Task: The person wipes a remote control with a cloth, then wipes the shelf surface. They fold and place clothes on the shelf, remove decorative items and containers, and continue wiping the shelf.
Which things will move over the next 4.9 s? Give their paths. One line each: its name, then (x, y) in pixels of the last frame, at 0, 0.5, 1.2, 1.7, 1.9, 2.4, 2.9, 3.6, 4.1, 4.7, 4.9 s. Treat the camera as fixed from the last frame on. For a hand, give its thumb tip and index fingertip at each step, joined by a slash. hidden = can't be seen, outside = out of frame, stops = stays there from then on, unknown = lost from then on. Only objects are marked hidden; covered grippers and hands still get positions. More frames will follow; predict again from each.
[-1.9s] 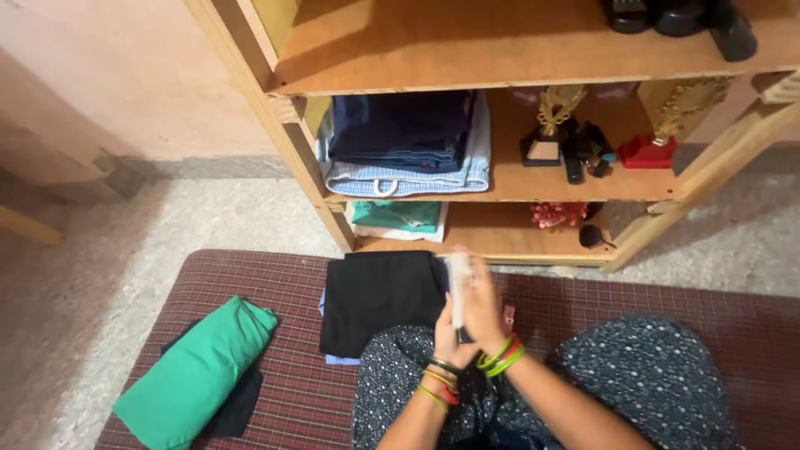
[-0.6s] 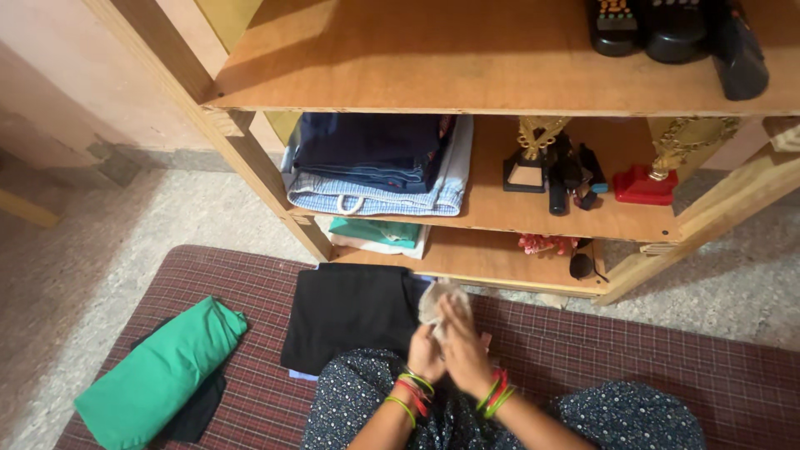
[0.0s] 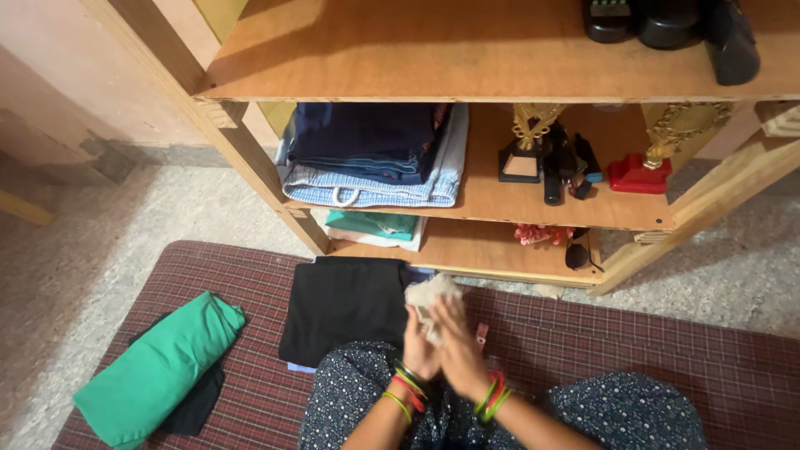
slim black remote control: hidden (451, 335) (456, 338) (460, 339) (454, 334) (439, 321) (424, 307) (431, 295) (427, 285) (437, 282) (438, 288)
off-white wiping cloth: (431, 301) (453, 295) (448, 296) (456, 284) (448, 297) (442, 295) (416, 338) (416, 324) (420, 315) (428, 311) (421, 320)
left hand: (402, 302)/(448, 292) (412, 312)/(460, 301) (422, 308)/(465, 302) (446, 316)/(467, 307) (448, 318)/(459, 304) (438, 317)/(455, 307) (411, 313)/(427, 294) (420, 311)/(425, 291) (418, 310)/(422, 293) (431, 312)/(434, 292) (433, 321)/(434, 300)
right hand: (445, 334)/(435, 301) (456, 314)/(467, 284) (454, 327)/(459, 291) (457, 310)/(462, 278) (452, 325)/(456, 294) (448, 328)/(449, 289) (415, 379)/(421, 332) (419, 360)/(426, 321) (427, 352)/(432, 316) (426, 349)/(436, 311) (424, 357)/(428, 319)

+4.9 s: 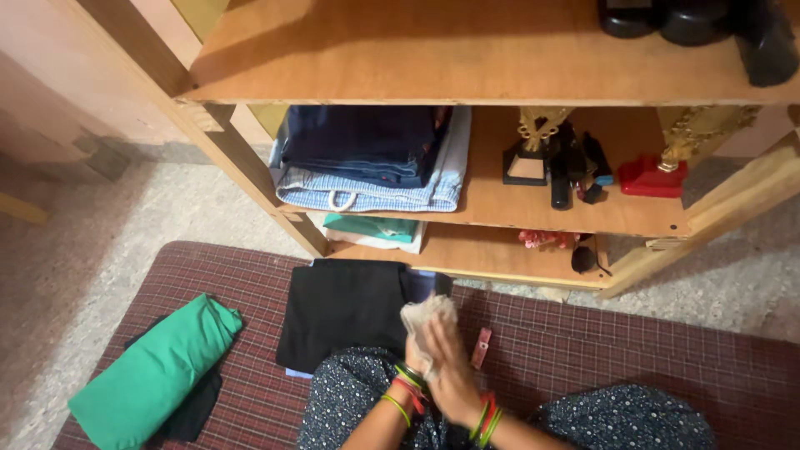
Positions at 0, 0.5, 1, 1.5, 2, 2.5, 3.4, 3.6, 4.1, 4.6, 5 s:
slim black remote control: (442, 288) (435, 293) (445, 316) (456, 341) (454, 343) hidden hidden (429, 295) (437, 290) (440, 309) (443, 324)
off-white wiping cloth: (425, 323) (415, 331) (438, 306) (474, 289) (465, 292) (438, 309) (450, 300) (414, 335) (417, 330) (441, 307) (455, 310)
left hand: (438, 322)/(439, 300) (432, 318)/(439, 302) (432, 318)/(445, 304) (458, 326)/(468, 312) (449, 325)/(463, 308) (428, 319)/(449, 300) (444, 319)/(455, 307) (428, 311)/(439, 298) (431, 321)/(444, 309) (440, 322)/(451, 311) (454, 331)/(461, 317)
right hand: (428, 361)/(433, 322) (419, 374)/(420, 334) (436, 341)/(443, 305) (470, 310)/(481, 279) (465, 314)/(480, 281) (436, 342)/(448, 305) (449, 326)/(456, 291) (422, 372)/(421, 333) (427, 373)/(426, 331) (440, 342)/(451, 304) (452, 330)/(455, 297)

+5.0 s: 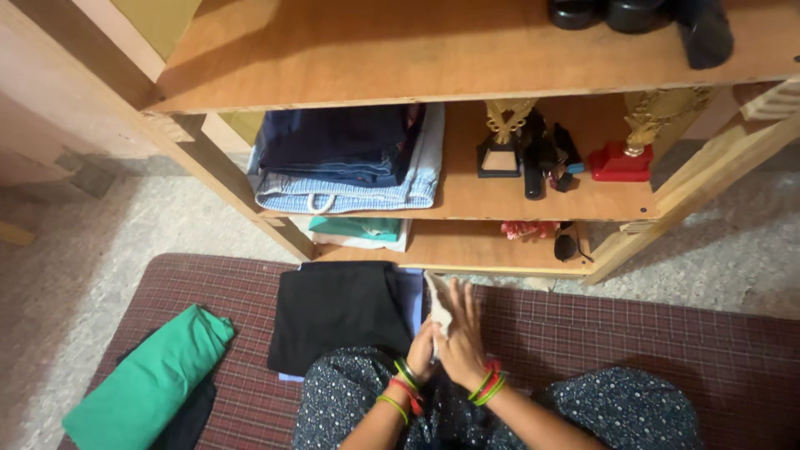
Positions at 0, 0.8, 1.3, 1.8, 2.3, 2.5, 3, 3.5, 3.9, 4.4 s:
slim black remote control: (432, 319) (453, 330) (429, 337) (430, 280) (434, 280) (429, 283) (416, 292) (429, 313) (440, 332) (433, 340)
off-white wiping cloth: (439, 304) (476, 283) (437, 294) (421, 310) (425, 313) (428, 311) (411, 325) (416, 312) (451, 283) (430, 303)
left hand: (443, 325)/(450, 310) (446, 315)/(460, 305) (431, 314)/(440, 300) (420, 307)/(431, 295) (426, 312)/(431, 294) (428, 310)/(437, 295) (407, 301)/(413, 284) (423, 309)/(429, 291) (437, 318)/(452, 307) (435, 318)/(446, 306)
right hand: (437, 324)/(438, 291) (466, 300)/(479, 269) (440, 320)/(437, 284) (424, 344)/(422, 308) (425, 342)/(427, 307) (428, 342)/(429, 307) (414, 357)/(415, 319) (421, 348)/(424, 308) (445, 308)/(452, 273) (434, 326)/(438, 289)

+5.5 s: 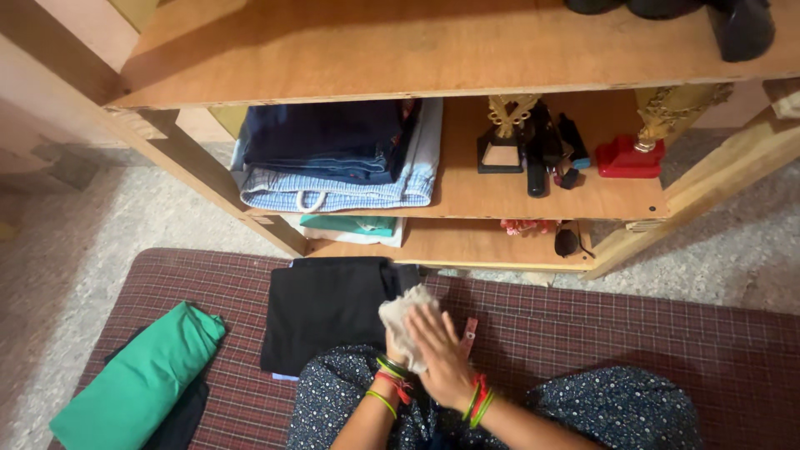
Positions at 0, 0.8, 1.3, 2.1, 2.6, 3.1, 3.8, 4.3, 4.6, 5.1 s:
slim black remote control: (409, 279) (410, 281) (410, 283) (513, 205) outside outside outside stops
off-white wiping cloth: (406, 319) (421, 307) (400, 328) (452, 297) (445, 291) (480, 275) (477, 275) (476, 276) (470, 282) (463, 281)
small pink packet: (469, 335) (469, 335) (469, 335) (469, 335) (469, 335) (469, 335) (472, 330) (444, 302) (476, 246) outside
left hand: (394, 309)/(416, 294) (419, 317)/(436, 299) (407, 314)/(428, 302) (512, 229)/(472, 134) outside (523, 29)/(499, 39) (476, 343)/(468, 314) (455, 310)/(449, 309) (469, 261)/(453, 274) outside
right hand: (420, 354)/(411, 313) (428, 334)/(425, 298) (414, 364)/(406, 322) (461, 305)/(455, 277) (455, 314)/(457, 287) (495, 290)/(491, 268) (486, 289)/(492, 270) (485, 292)/(492, 270) (478, 294)/(480, 270) (474, 297)/(475, 270)

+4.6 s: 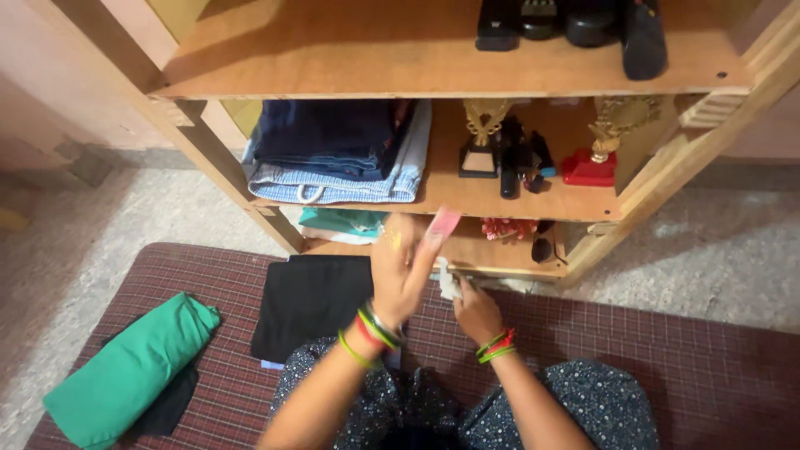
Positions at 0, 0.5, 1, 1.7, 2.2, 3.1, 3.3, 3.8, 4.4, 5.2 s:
off-white wiping cloth: (448, 280) (443, 276) (445, 316) (467, 323) stops
small pink packet: (441, 226) outside hidden hidden hidden hidden hidden hidden (501, 15) (501, 15)
folded light blue garment: (394, 354) (394, 354) (394, 354) (394, 354) (356, 279) (336, 281) (344, 280) (351, 289) (309, 284) (258, 47)
folded black garment: (314, 304) (314, 304) (314, 304) (314, 304) (293, 284) (300, 289) (293, 282) (285, 310) (276, 307) (276, 307)
left hand: (434, 237)/(421, 249) outside (510, 51)/(486, 31) (285, 341)/(279, 346) (294, 345)/(314, 313) (305, 339)/(311, 317) (291, 334)/(298, 302) (287, 365)/(296, 337) (305, 345)/(322, 306) (262, 122)/(239, 66)
right hand: (456, 293)/(459, 272) (451, 295)/(454, 271) (459, 307)/(458, 291) (407, 320)/(412, 306) (381, 303)/(375, 304) (372, 272)/(367, 276) (369, 259)/(372, 270) (421, 287)/(413, 282) (453, 252)/(440, 231) (392, 63)/outside

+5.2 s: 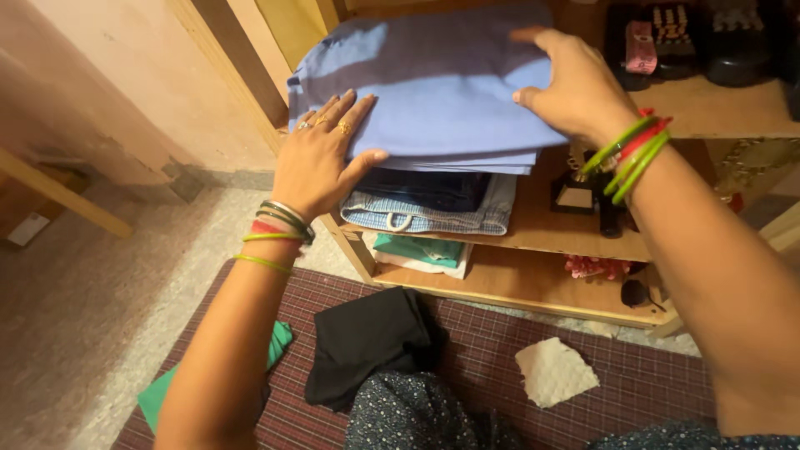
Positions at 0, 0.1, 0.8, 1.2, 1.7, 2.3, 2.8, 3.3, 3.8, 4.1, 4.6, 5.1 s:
folded light blue garment: (428, 90) (428, 85) (415, 48) (413, 57) (396, 102) stops
folded black garment: (369, 341) (369, 341) (369, 341) (369, 341) (369, 341) (375, 338) (370, 353) (388, 403) (312, 188) (321, 61) (387, 24) (382, 40)
left hand: (383, 152)/(365, 97) (386, 139)/(370, 91) (373, 60)/(370, 39) (357, 109)/(354, 88) (353, 204)/(364, 153) (334, 367)/(324, 377) (296, 391)/(320, 376) (326, 420)/(341, 401) (301, 175)/(280, 120) (292, 43)/outside (345, 31)/(316, 7) (368, 93)/(353, 45)
right hand: (517, 96)/(525, 30) (514, 88)/(513, 36) (488, 37)/(514, 5) (453, 122)/(446, 85) (477, 151)/(440, 121) (425, 323)/(438, 321) (440, 352)/(434, 302) (458, 388)/(447, 332) (530, 125)/(585, 45) (533, 13)/outside (494, 0)/outside (483, 36)/outside

